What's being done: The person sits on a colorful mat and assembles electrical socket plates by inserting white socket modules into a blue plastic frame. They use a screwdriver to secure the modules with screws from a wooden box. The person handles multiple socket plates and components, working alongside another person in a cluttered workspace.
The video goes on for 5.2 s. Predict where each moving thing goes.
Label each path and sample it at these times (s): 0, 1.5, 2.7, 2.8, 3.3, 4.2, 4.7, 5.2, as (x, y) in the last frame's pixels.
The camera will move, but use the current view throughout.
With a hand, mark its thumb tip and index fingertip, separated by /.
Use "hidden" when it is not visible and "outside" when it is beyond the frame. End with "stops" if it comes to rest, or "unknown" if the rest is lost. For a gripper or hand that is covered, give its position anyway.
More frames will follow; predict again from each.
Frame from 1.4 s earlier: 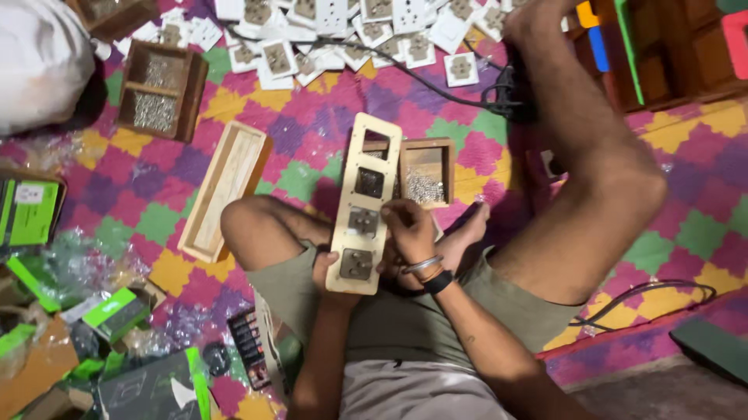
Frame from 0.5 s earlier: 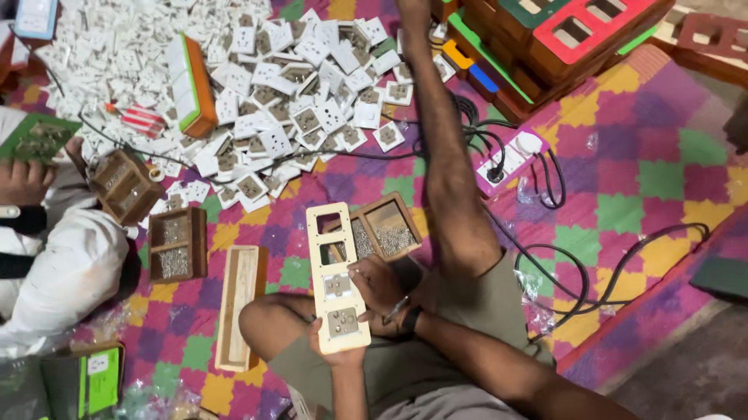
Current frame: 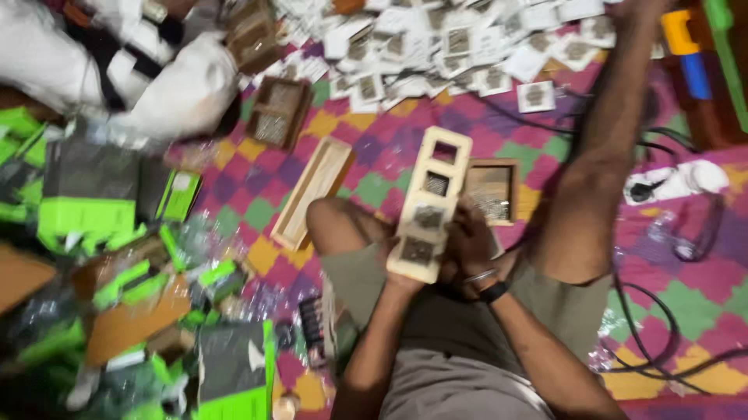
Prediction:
blue switch plate with cream back: (430, 204) (438, 203) (431, 201) (428, 200) (420, 201) (446, 205) (448, 214) (451, 214)
left hand: (394, 234)/(424, 219) (410, 242)/(438, 235) (405, 242)/(432, 231) (401, 241)/(430, 229) (391, 241)/(425, 225) (427, 250)/(445, 231) (427, 261)/(439, 214) (430, 263)/(439, 214)
right hand: (448, 229)/(456, 207) (461, 229)/(458, 229) (445, 234)/(446, 234) (444, 234)/(445, 231) (458, 231)/(447, 236) (485, 214)/(488, 208) (456, 215)/(453, 213) (454, 216)/(454, 213)

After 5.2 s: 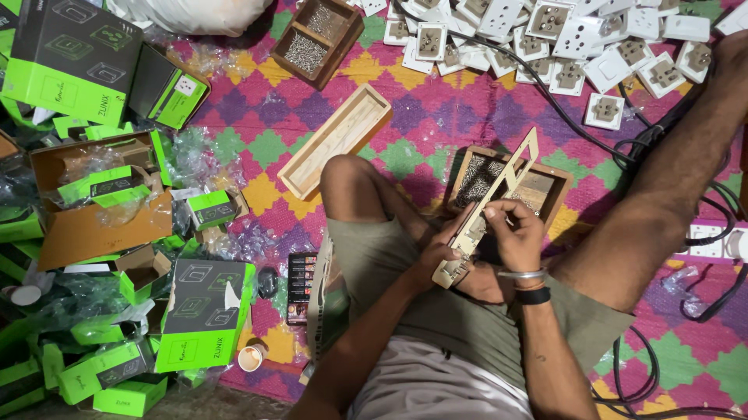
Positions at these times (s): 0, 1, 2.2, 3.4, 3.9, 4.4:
blue switch plate with cream back: (487, 208) (492, 209) (478, 181) (491, 197) stops
left hand: (455, 253)/(474, 204) (458, 257)/(480, 210) (428, 231)/(441, 208) (445, 241)/(454, 217) stops
right hand: (488, 210)/(489, 208) (491, 212)/(498, 213) (513, 213)/(518, 212) (470, 221)/(471, 214) (467, 222)/(470, 216) (465, 218)/(478, 214)

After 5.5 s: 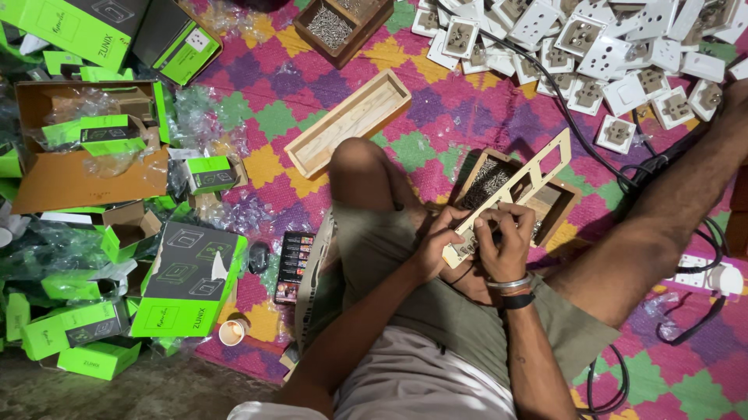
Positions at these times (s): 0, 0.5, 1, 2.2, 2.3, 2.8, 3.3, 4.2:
blue switch plate with cream back: (508, 196) (509, 197) (508, 196) (508, 195) (508, 195) (509, 194) (556, 218) (571, 215)
left hand: (458, 237)/(469, 216) (458, 239)/(469, 216) (458, 239)/(469, 217) (458, 238)/(469, 216) (458, 239)/(470, 216) (459, 236)/(469, 214) (494, 270)/(507, 248) (522, 261)/(523, 247)
right hand: (478, 220)/(489, 214) (481, 220)/(487, 218) (478, 222)/(487, 215) (479, 220)/(490, 214) (479, 219)/(488, 215) (484, 221)/(487, 215) (543, 220)/(511, 204) (553, 227)/(533, 212)

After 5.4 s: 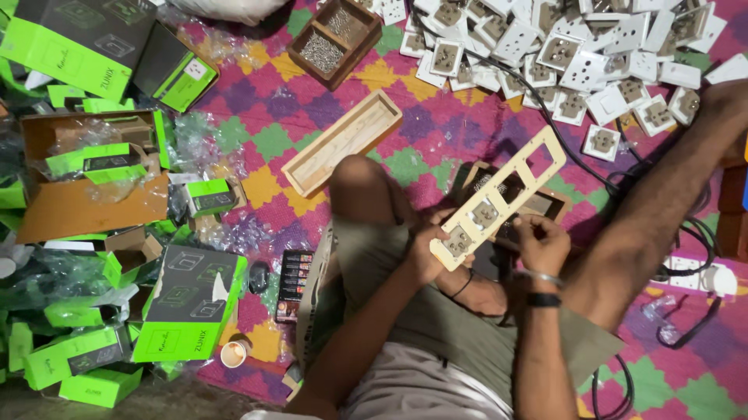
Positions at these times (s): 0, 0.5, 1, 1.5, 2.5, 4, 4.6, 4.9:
blue switch plate with cream back: (498, 198) (512, 202) (510, 201) (509, 201) (504, 208) (491, 142) (495, 148) (507, 156)
white square switch module: (570, 107) (570, 107) (570, 107) (570, 107) (570, 107) (595, 120) (673, 107) (703, 180)
left hand: (443, 231)/(459, 210) (453, 236)/(470, 212) (453, 236)/(470, 213) (453, 236)/(471, 213) (461, 248)/(477, 217) (469, 183)/(446, 141) (471, 182)/(448, 138) (477, 188)/(460, 140)
right hand: (516, 220)/(518, 215) (486, 221)/(488, 213) (482, 221)/(488, 214) (478, 219)/(489, 213) (532, 208)/(529, 207) (582, 121)/(590, 126) (659, 121)/(653, 114) (638, 191)/(651, 169)

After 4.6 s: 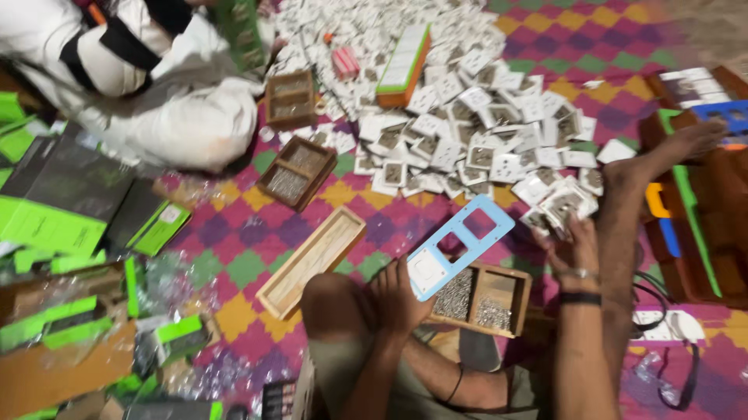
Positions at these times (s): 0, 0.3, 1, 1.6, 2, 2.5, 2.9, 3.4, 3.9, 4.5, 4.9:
blue switch plate with cream back: (446, 254) (459, 260) (462, 264) (467, 267) (467, 266) (480, 274) (480, 281) (477, 282) (449, 255) (431, 264) (422, 264)
white square switch module: (568, 205) (609, 260) (532, 271) (544, 275) (544, 271) (503, 272) (496, 276) (489, 277) (459, 250) (443, 256) (432, 257)
left hand: (434, 287)/(405, 252) (441, 292)/(415, 253) (445, 297)/(420, 260) (453, 299)/(425, 259) (453, 300)/(424, 259) (467, 314)/(438, 261) (471, 315)/(442, 263) (461, 316)/(439, 263) (444, 288)/(423, 244) (430, 279)/(408, 245) (429, 274)/(404, 241)
right hand: (567, 214)/(562, 208) (575, 272)/(578, 251) (543, 274)/(532, 263) (568, 280)/(531, 261) (565, 275)/(527, 258) (484, 286)/(514, 277) (476, 285)/(504, 281) (537, 283)/(532, 286) (481, 301)/(489, 302) (448, 304)/(444, 298) (453, 300)/(452, 295)

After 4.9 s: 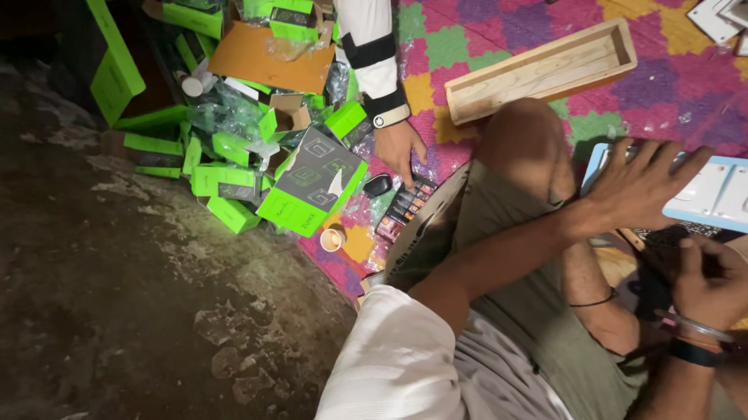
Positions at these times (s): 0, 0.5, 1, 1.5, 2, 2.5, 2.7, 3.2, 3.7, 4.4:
blue switch plate with cream back: (701, 190) (728, 221) (726, 220) (736, 224) (745, 175) (742, 196) (738, 207) (725, 226) (729, 214) (698, 215)
white square switch module: (736, 195) outside outside outside outside outside outside (747, 226) outside (739, 223)
left hand: (694, 208)/(712, 147) (668, 240)/(710, 173) (678, 233)/(719, 171) (690, 235)/(724, 176) (696, 208)/(706, 141) (686, 217)/(703, 140) (669, 233)/(702, 162) (662, 243)/(688, 174) (676, 241)/(710, 172) (661, 247)/(684, 183)
right hand: (688, 254)/(691, 249) outside outside outside (682, 245)/(693, 250) (703, 246)/(706, 241) (712, 251)/(714, 249) (697, 244)/(696, 240) (736, 269)/(739, 264) (693, 264)/(701, 267)

